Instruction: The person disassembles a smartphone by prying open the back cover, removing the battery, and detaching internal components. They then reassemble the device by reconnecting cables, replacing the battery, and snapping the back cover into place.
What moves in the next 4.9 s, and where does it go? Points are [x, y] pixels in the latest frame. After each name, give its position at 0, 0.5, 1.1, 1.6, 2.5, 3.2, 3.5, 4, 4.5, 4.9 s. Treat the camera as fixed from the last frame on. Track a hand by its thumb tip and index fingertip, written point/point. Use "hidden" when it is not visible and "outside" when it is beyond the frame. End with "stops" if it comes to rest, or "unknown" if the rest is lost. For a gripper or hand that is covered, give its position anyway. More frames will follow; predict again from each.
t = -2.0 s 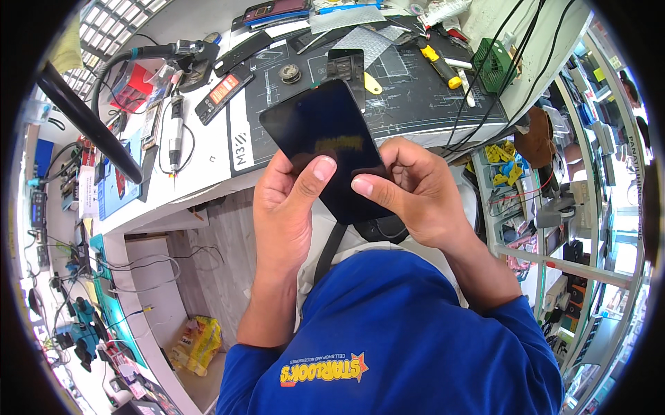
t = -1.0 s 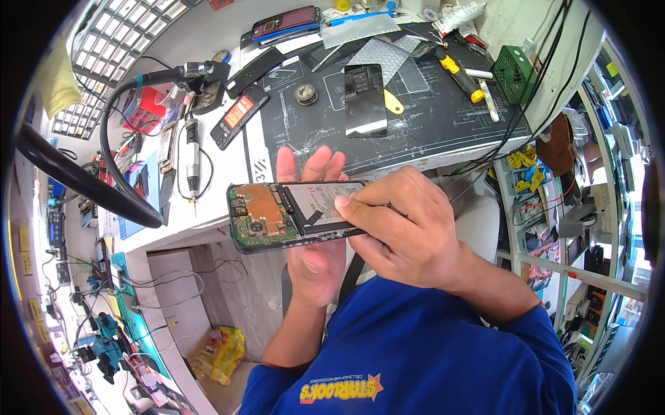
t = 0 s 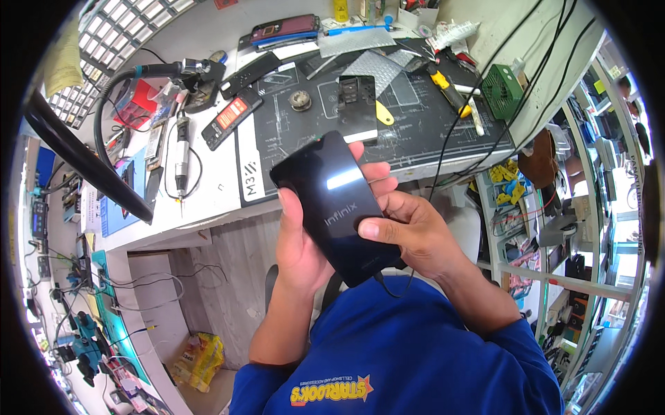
black Infinix smartphone: [336, 207] [331, 217] [377, 232] [373, 226] [372, 229] [370, 232] [368, 230] [364, 229] [368, 231] [371, 234]
left hand: [267, 189]/[354, 145] [244, 209]/[350, 157] [300, 212]/[397, 184] [296, 204]/[383, 175] [312, 202]/[392, 191] [313, 205]/[396, 203] [307, 207]/[393, 197] [292, 210]/[388, 193] [279, 208]/[382, 187] [299, 206]/[392, 196]
right hand: [365, 223]/[356, 217] [392, 212]/[391, 203] [408, 204]/[396, 183] [412, 191]/[391, 175] [416, 191]/[394, 178] [415, 192]/[396, 182] [417, 189]/[390, 176] [412, 191]/[386, 163] [400, 196]/[384, 178] [399, 200]/[391, 188]

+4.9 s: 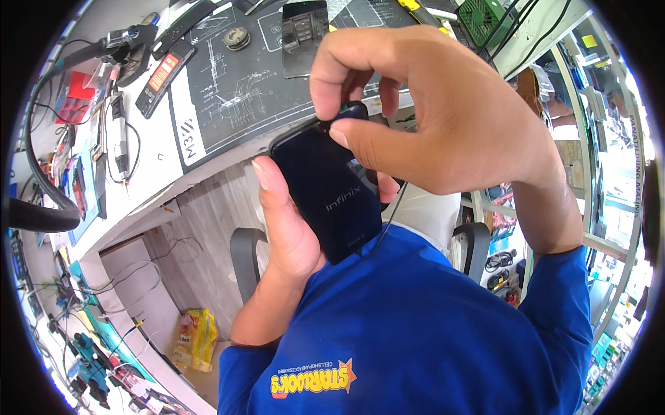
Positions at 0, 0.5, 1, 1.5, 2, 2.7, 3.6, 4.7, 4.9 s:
black Infinix smartphone: [330, 185] [332, 187] [329, 192] [297, 178] [291, 165] [325, 171] [409, 218] [441, 242] [418, 239]
tiny thin black strip: hidden hidden hidden hidden hidden [403, 108] [482, 137] [478, 152] [490, 157]
left hand: [226, 162]/[356, 130] [231, 161]/[351, 128] [217, 172]/[345, 123] [206, 178]/[314, 119] [204, 168]/[311, 116] [190, 155]/[350, 76] [205, 217]/[477, 115] [237, 324]/[497, 144] [225, 293]/[473, 129]
right hand: [366, 133]/[351, 116] [369, 121]/[359, 111] [351, 113]/[333, 88] [362, 48]/[363, 43] [371, 81]/[376, 79] [422, 124]/[419, 119] [495, 174]/[478, 162] [481, 188]/[523, 160] [484, 189]/[529, 169]

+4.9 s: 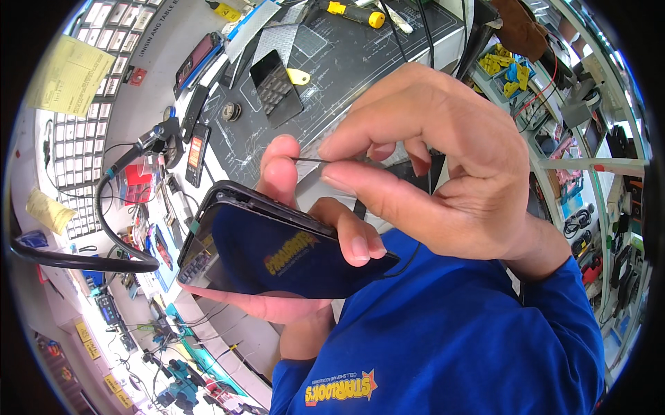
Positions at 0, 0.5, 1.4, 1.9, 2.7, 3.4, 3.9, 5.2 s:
black Infinix smartphone: [270, 243] [270, 241] [313, 238] [308, 244] [314, 249] [310, 238] [311, 238] [317, 242]
tiny thin black strip: [310, 160] [314, 148] [265, 178] [275, 175] [269, 191] [264, 167] [284, 182] [277, 195]
left hand: [182, 273]/[261, 161] [181, 272]/[243, 145] [212, 239]/[323, 165] [215, 238]/[311, 161] [224, 241]/[334, 172] [225, 236]/[323, 168] [232, 228]/[328, 173] [230, 253]/[329, 165]
right hand: [353, 181]/[344, 149] [368, 153]/[354, 135] [299, 144]/[279, 146] [311, 163]/[292, 155] [292, 177]/[283, 178] [288, 155]/[276, 155] [313, 179]/[295, 163] [307, 181]/[278, 184]

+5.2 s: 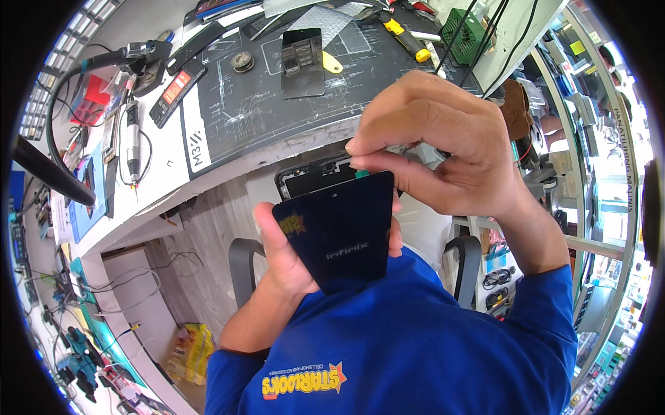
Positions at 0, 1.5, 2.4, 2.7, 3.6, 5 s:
black Infinix smartphone: [338, 226] [349, 233] [350, 233] [351, 231] [351, 225] [264, 157]
left hand: [215, 210]/[367, 155] [219, 219]/[377, 170] [218, 216]/[376, 168] [219, 216]/[378, 169] [229, 204]/[392, 178] [207, 129]/[299, 102]
right hand: [375, 159]/[365, 147] [360, 172]/[369, 160] [363, 172]/[374, 159] [364, 173]/[374, 161] [360, 166]/[370, 153] [369, 128]/[353, 111]

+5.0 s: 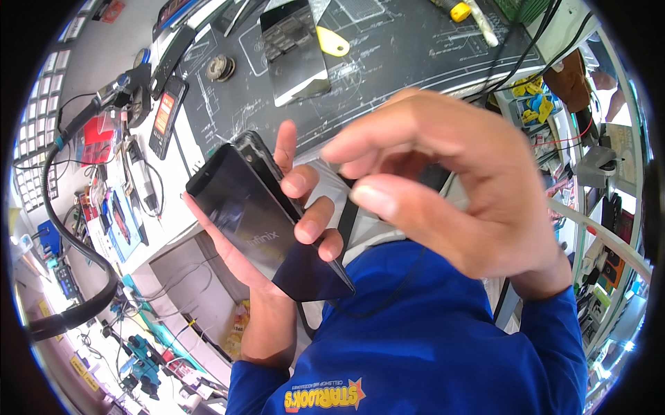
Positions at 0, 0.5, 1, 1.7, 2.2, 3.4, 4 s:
black Infinix smartphone: [260, 216] [293, 218] [314, 196] [314, 230] [307, 248] [267, 201] [258, 105]
left hand: [186, 196]/[289, 126] [212, 191]/[305, 127] [254, 169]/[334, 121] [204, 181]/[295, 105] [174, 221]/[299, 111] [204, 181]/[255, 113] [201, 133]/[223, 55]
right hand: [384, 196]/[355, 164] [414, 109]/[379, 76] [307, 211]/[285, 83] [286, 238]/[246, 76] [253, 274]/[210, 61] [260, 204]/[202, 106] [188, 148]/[201, 68]

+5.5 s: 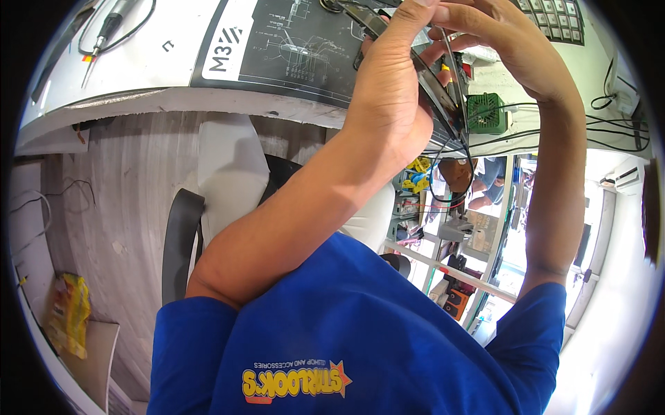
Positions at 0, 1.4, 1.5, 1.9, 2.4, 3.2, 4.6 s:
black Infinix smartphone: [428, 78] [391, 83] [387, 105] hidden hidden hidden [483, 139]
left hand: outside/[454, 10] [370, 30]/[404, 38] [357, 46]/[393, 39] [384, 77]/[411, 86] [377, 91]/[407, 106] [368, 66]/[400, 84] [520, 76]/[494, 90]
right hand: [437, 9]/outside outside [330, 4]/outside unknown

